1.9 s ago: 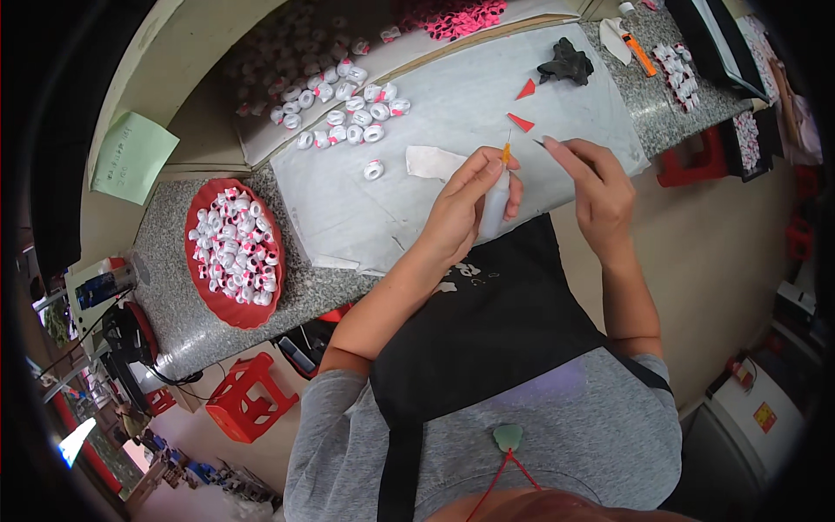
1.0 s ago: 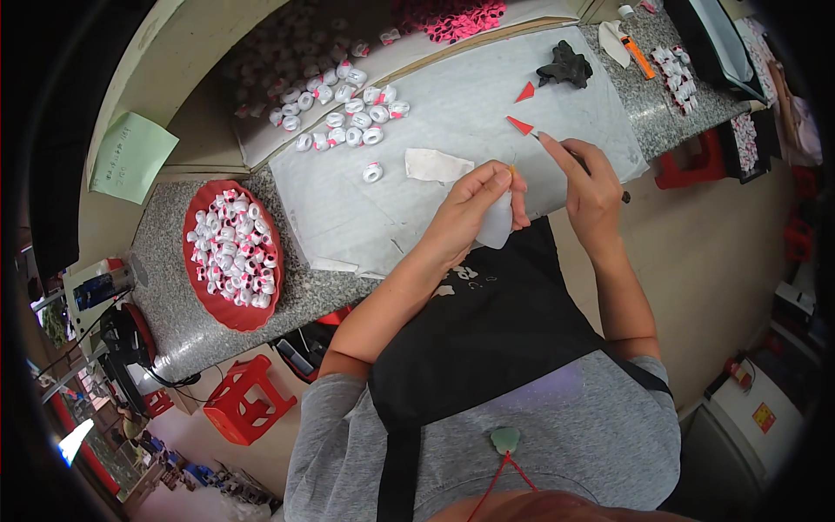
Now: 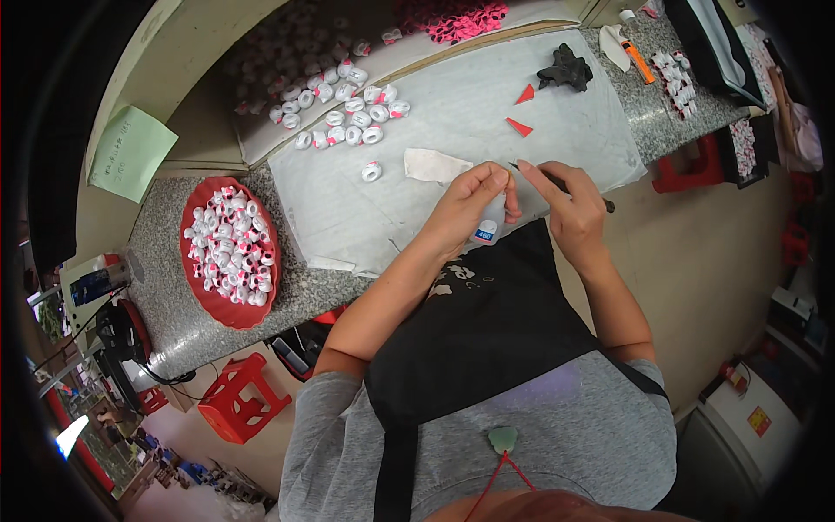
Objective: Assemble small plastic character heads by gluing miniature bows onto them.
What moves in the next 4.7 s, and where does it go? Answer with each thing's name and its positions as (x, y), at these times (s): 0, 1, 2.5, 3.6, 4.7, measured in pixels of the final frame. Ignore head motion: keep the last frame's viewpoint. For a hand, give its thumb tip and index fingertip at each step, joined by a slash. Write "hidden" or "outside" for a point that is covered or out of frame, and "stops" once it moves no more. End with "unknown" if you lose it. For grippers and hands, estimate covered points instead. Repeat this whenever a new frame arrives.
translucent glue bottle with orange needle tip: (492, 215) (487, 187) (446, 176) (447, 197) (471, 255)
long black blade tool: (562, 184) (628, 107) (617, 103) stops
white plastic kitty head: (370, 171) (370, 171) (370, 171) (369, 172) (372, 201)
left hand: (502, 169)/(511, 191) (491, 142)/(503, 163) (434, 149)/(450, 153) (383, 182)/(367, 165) (388, 220)/(360, 173)
right hand: (560, 182)/(536, 158) (616, 91)/(608, 67) (456, 196)/(456, 161) (459, 203)/(449, 179) (456, 282)/(498, 240)

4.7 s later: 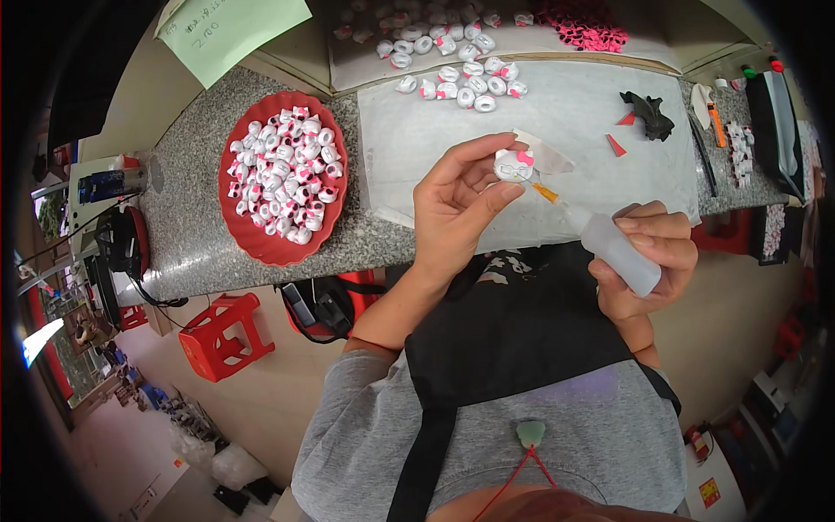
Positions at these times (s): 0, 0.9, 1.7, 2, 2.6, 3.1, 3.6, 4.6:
translucent glue bottle with orange needle tip: (611, 245) (612, 249) (612, 250) (612, 251) (614, 250) (617, 248) (619, 214) (618, 170)
white plastic kitty head: (514, 164) (517, 165) (522, 166) (523, 166) (527, 167) (523, 164) (526, 166) (499, 140)
left hand: (518, 189)/(501, 134) (520, 189)/(507, 135) (525, 191)/(512, 138) (525, 189)/(514, 138) (530, 190)/(520, 140) (525, 188)/(515, 139) (530, 191)/(520, 140) (504, 159)/(493, 136)

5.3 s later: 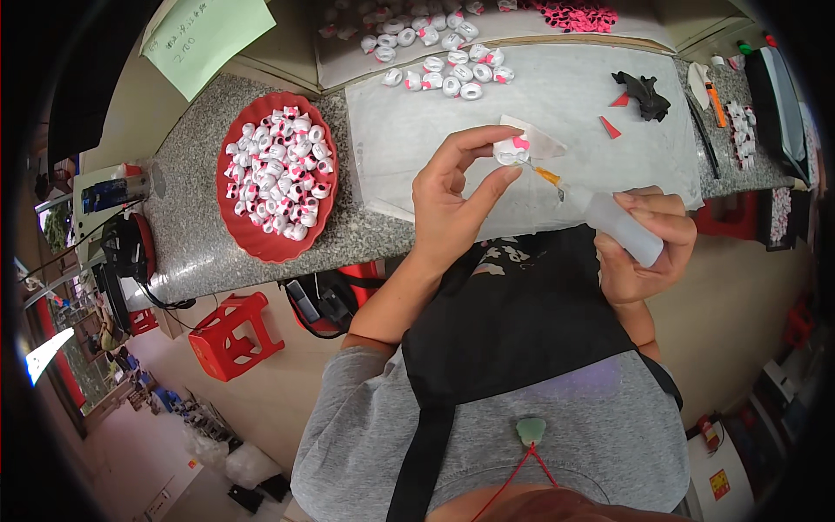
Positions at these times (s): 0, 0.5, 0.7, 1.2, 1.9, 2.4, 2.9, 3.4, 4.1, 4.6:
translucent glue bottle with orange needle tip: (616, 224) (609, 219) (605, 221) (592, 224) (628, 209) (627, 167) (611, 160) (640, 209) (647, 269) hidden
white plastic kitty head: (511, 150) (509, 149) (510, 152) (511, 152) (507, 149) (485, 135) (470, 126) stops
orange lighter: (716, 106) (716, 106) (716, 106) (716, 106) (716, 106) (716, 106) (720, 100) (727, 208) (684, 276) (687, 280)
left hand: (515, 173)/(502, 130) (512, 174)/(500, 129) (513, 176)/(503, 133) (512, 176)/(507, 136) (512, 173)/(502, 130) (523, 160)/(519, 129) (625, 178)/(621, 150) (646, 226)/(646, 203) (649, 285)/(650, 265) unknown
right hand: (589, 236)/(639, 217) (582, 231)/(633, 212) (573, 233)/(629, 213) (570, 238)/(617, 217) (602, 224)/(654, 209) (621, 177)/(631, 163) (711, 115)/(718, 106) (718, 203)/(722, 192) (686, 273)/(663, 271) (686, 275)/(664, 273)

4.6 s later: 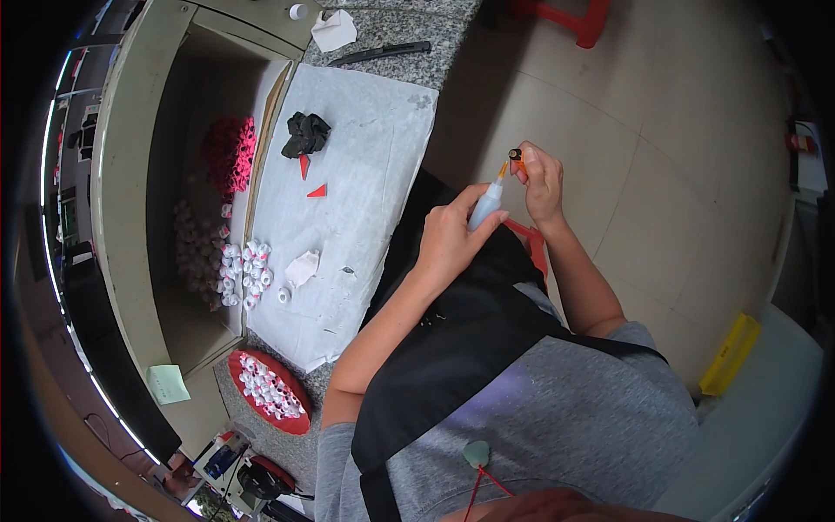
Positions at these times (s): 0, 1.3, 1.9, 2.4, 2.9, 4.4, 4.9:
translucent glue bottle with orange needle tip: hidden (438, 177) (455, 192) (315, 237) (314, 244) (342, 171) (316, 237)
orange lighter: (518, 163) (448, 141) (523, 51) (342, 0) (301, 31) stops
right hand: (529, 148)/(522, 171) (451, 130)/(449, 146) (521, 50)/(512, 41) outside (324, 251)/(294, 211) (335, 182)/(327, 156) (313, 245)/(297, 227)

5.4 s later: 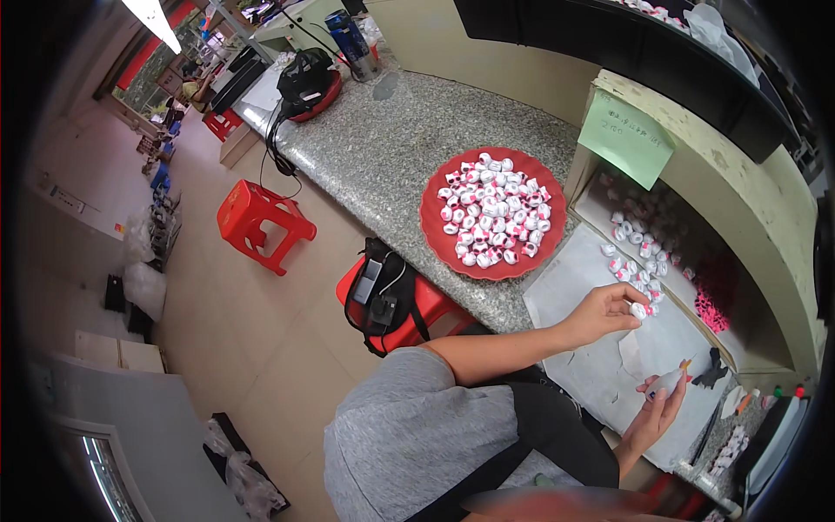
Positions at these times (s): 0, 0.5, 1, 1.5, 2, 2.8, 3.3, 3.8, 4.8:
translucent glue bottle with orange needle tip: (665, 384) (699, 396) (670, 418) (661, 416) (662, 419) (659, 413) (656, 416) (692, 356) (711, 310)
white plastic kitty head: (641, 309) (648, 325) (653, 342) (653, 346) (652, 345) (649, 351) (648, 349) (636, 304) (637, 309)
left hand: (636, 324)/(645, 305) (634, 343)/(647, 314) (637, 357)/(650, 326) (637, 360)/(650, 328) (636, 358)/(649, 328) (632, 365)/(647, 337) (632, 365)/(648, 338) (623, 318)/(631, 290) (626, 322)/(634, 295)
right hand: (663, 389)/(682, 366) (699, 407)/(714, 391) (650, 419)/(683, 424) (633, 413)/(677, 420) (634, 414)/(677, 422) (635, 410)/(673, 417) (628, 411)/(674, 417) (681, 356)/(697, 350) (702, 295)/(703, 297)

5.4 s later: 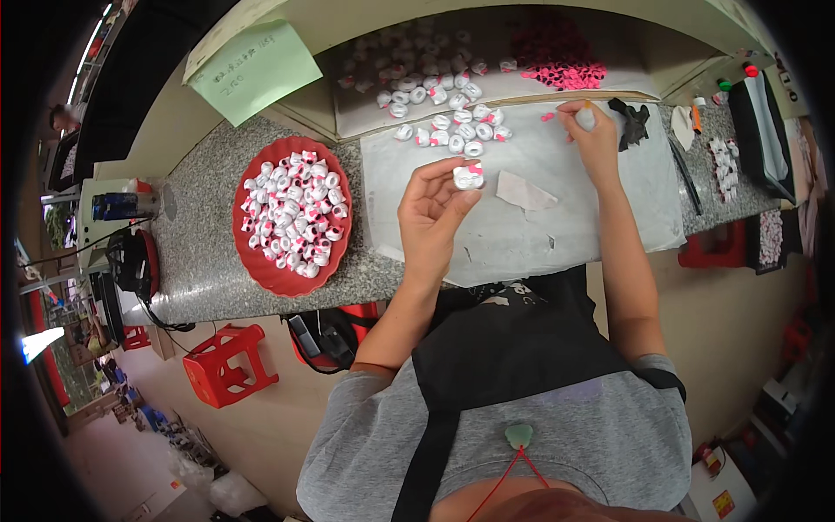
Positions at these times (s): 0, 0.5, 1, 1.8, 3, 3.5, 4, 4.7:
translucent glue bottle with orange needle tip: (586, 119) (582, 133) (600, 201) (575, 204) (570, 222) (572, 222) (569, 221) (563, 219)
white plastic kitty head: (468, 176) (457, 178) (497, 186) (516, 195) (526, 225) (527, 215) (521, 209) (517, 206)
tiny pink and black bow piece: (548, 116) (553, 125) (557, 192) (521, 204) (526, 236) (526, 226) (520, 220) (517, 216)
left hand: (480, 195)/(462, 161) (466, 195)/(448, 164) (505, 204)/(491, 170) (515, 213)/(515, 184) (516, 237)/(519, 216) (517, 229)/(520, 202) (515, 226)/(516, 198) (509, 221)/(509, 195)
right hand: (564, 115)/(565, 112) (558, 133)/(559, 125) (561, 198)/(563, 187) (535, 205)/(542, 199) (529, 240)/(527, 211) (531, 231)/(525, 202) (530, 226)/(521, 198) (529, 219)/(517, 194)

